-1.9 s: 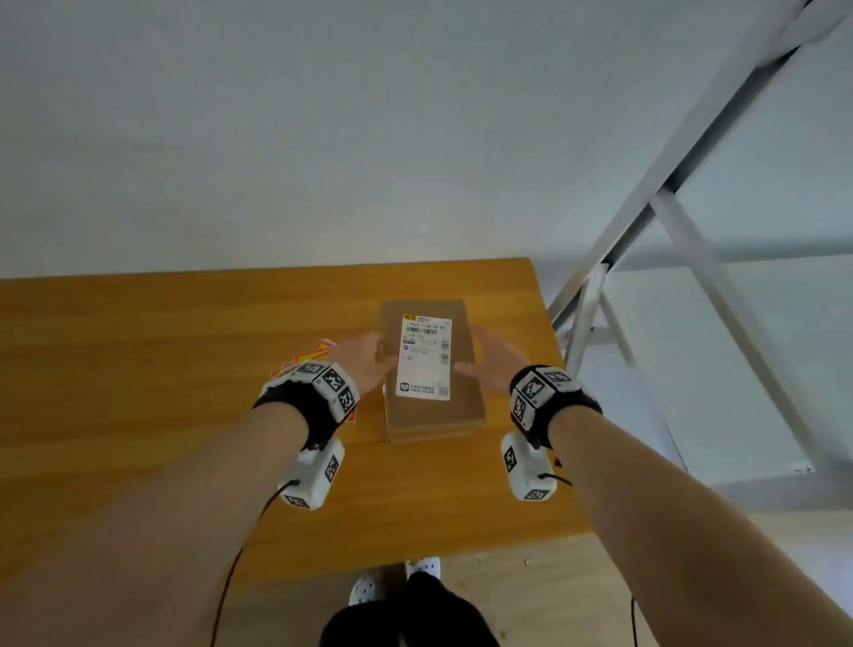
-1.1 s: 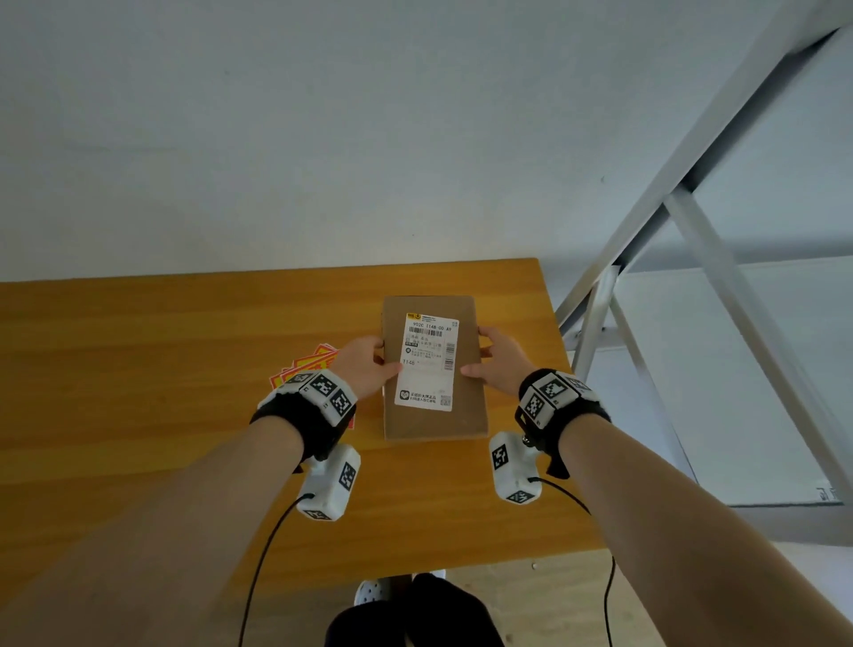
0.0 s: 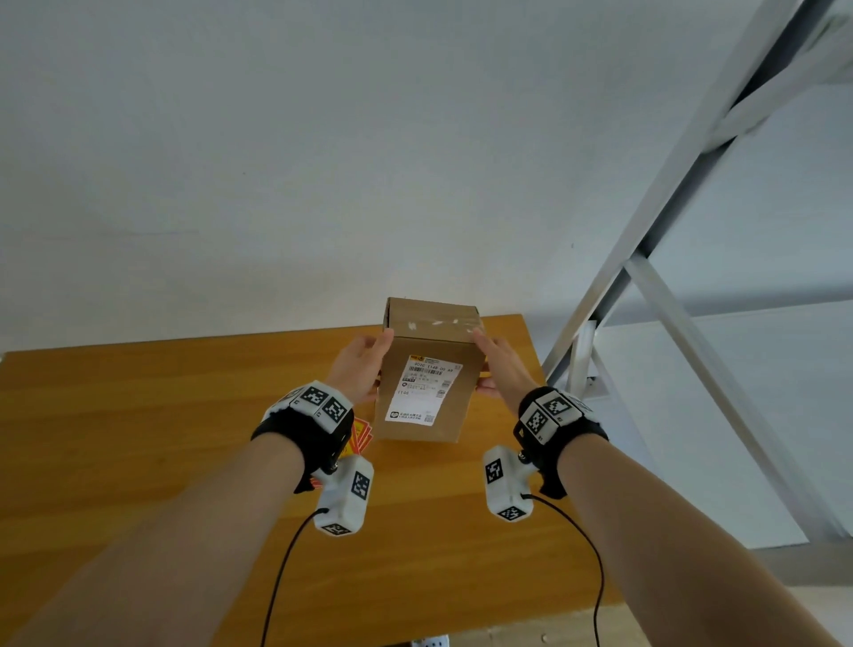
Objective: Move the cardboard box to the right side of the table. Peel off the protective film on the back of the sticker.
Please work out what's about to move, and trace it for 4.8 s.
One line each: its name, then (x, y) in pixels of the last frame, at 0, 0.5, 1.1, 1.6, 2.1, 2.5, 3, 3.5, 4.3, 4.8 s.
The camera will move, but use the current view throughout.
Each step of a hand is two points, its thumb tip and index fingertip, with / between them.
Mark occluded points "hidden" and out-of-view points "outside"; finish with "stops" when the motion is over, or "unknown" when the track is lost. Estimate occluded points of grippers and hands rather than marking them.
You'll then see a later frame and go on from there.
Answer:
yellow and red fragile sticker: (318, 441) (318, 441) (318, 441) (318, 441) (318, 441) (318, 441) (317, 442) (301, 425) (285, 364) (280, 364)
left hand: (393, 328)/(389, 348) (395, 358)/(393, 353) (381, 359)/(371, 336) (305, 399)/(312, 363) (258, 461)/(271, 432) (274, 476)/(285, 455) (277, 474)/(291, 468) (276, 436)/(278, 439) (296, 402)/(293, 362) (286, 379)/(287, 364)
right hand: (473, 328)/(478, 339) (470, 346)/(479, 332) (469, 350)/(481, 325) (387, 381)/(392, 349) (323, 451)/(324, 421) (323, 472)/(313, 440) (329, 462)/(316, 450) (322, 423)/(319, 428) (281, 369)/(279, 378) (282, 371)/(283, 363)

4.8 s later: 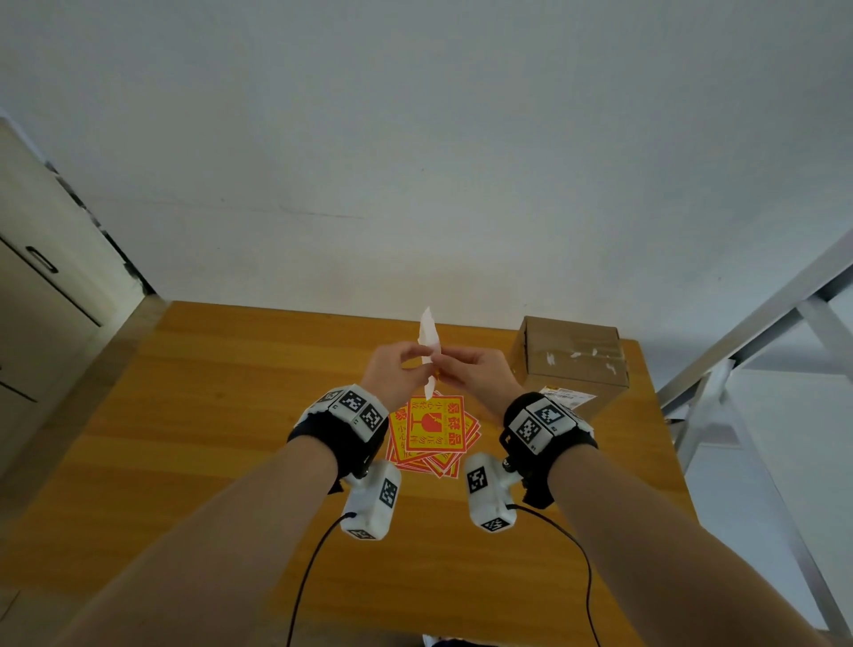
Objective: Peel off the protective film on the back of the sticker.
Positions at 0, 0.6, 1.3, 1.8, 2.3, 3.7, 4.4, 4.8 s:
yellow and red fragile sticker: (429, 350) (430, 371) (431, 379) (429, 386) (429, 374) (429, 369) (434, 389) (435, 386)
left hand: (436, 364)/(434, 351) (436, 364)/(433, 365) (443, 368)/(438, 367) (439, 373)/(438, 369) (432, 370)/(431, 358) (429, 358)/(427, 367) (429, 366)/(429, 370) (408, 379)/(409, 383)
right hand: (436, 356)/(431, 348) (437, 382)/(434, 368) (445, 380)/(437, 373) (448, 373)/(435, 375) (447, 374)/(439, 373) (425, 389)/(426, 368) (437, 372)/(430, 370) (451, 372)/(450, 376)

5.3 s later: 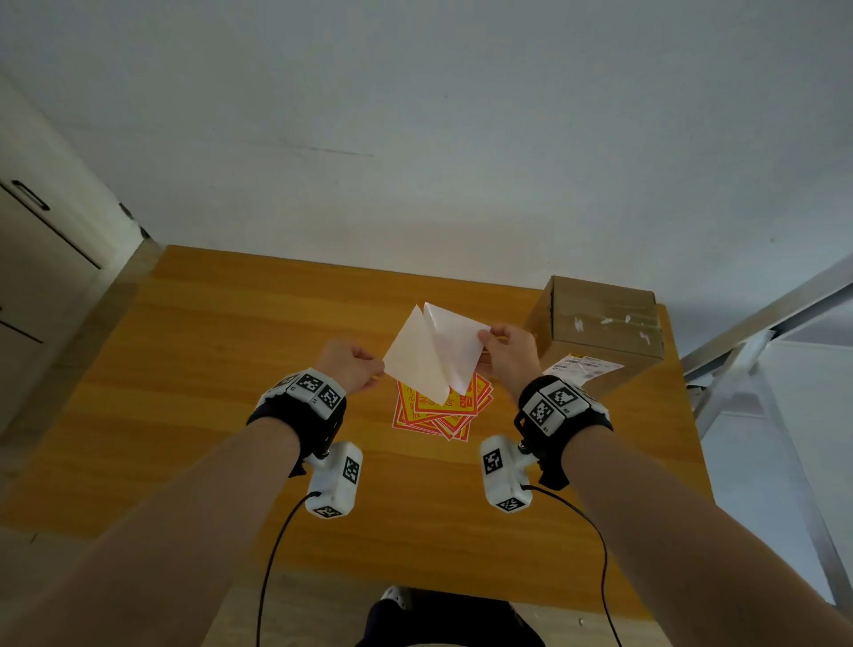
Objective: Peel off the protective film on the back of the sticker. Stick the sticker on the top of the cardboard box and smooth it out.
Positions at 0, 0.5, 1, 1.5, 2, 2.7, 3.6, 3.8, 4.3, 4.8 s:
yellow and red fragile sticker: (456, 345) (460, 342) (465, 332) (457, 332) (475, 343) (491, 373) (621, 305) (629, 297) (617, 299) (618, 304)
white sticker backing paper: (416, 356) (418, 373) (423, 399) (439, 408) stops
left hand: (381, 364)/(377, 366) (382, 393)/(382, 397) (384, 399)/(385, 406) (423, 376)/(411, 354) (451, 374)/(444, 350) (451, 349)/(448, 342) (572, 287)/(563, 289) (584, 285)/(573, 287) (578, 295)/(548, 278) (579, 298)/(550, 282)
right hand: (482, 333)/(481, 331) (485, 323)/(487, 323) (482, 310)/(488, 309) (482, 306)/(485, 306) (515, 335)/(505, 308) (559, 323)/(528, 344) (653, 309)/(651, 318) (653, 301)/(657, 317) (638, 308)/(648, 334) (642, 314)/(654, 334)

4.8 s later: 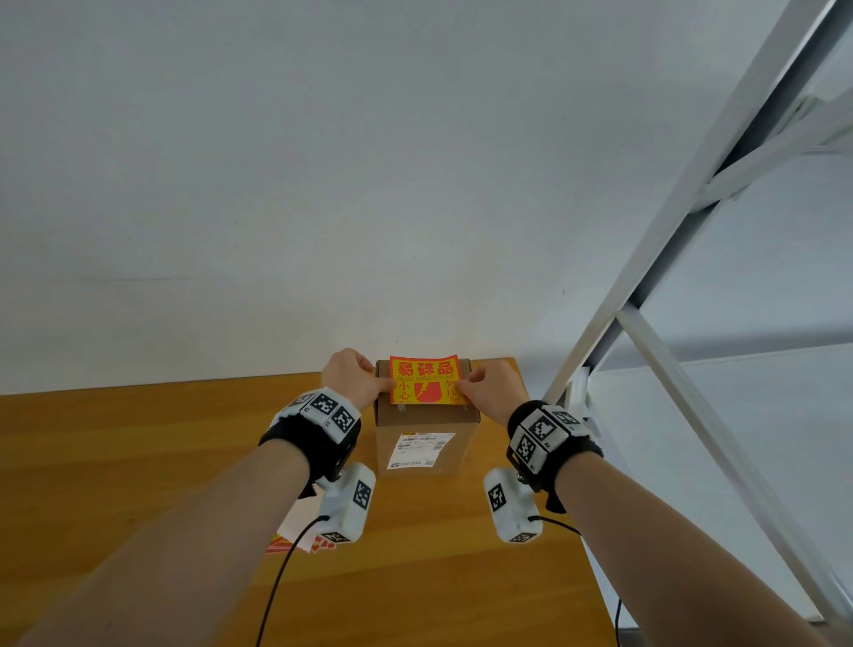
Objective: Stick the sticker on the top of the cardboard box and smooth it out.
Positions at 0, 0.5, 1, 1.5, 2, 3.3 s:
left hand: (399, 379)/(371, 369) (396, 375)/(376, 364) (421, 396)/(413, 358) (415, 414)/(411, 365) (413, 419)/(410, 368) (420, 393)/(408, 359)
right hand: (457, 381)/(465, 400) (455, 379)/(469, 395) (435, 388)/(438, 355) (424, 412)/(429, 363) (426, 421)/(429, 369) (424, 389)/(423, 358)

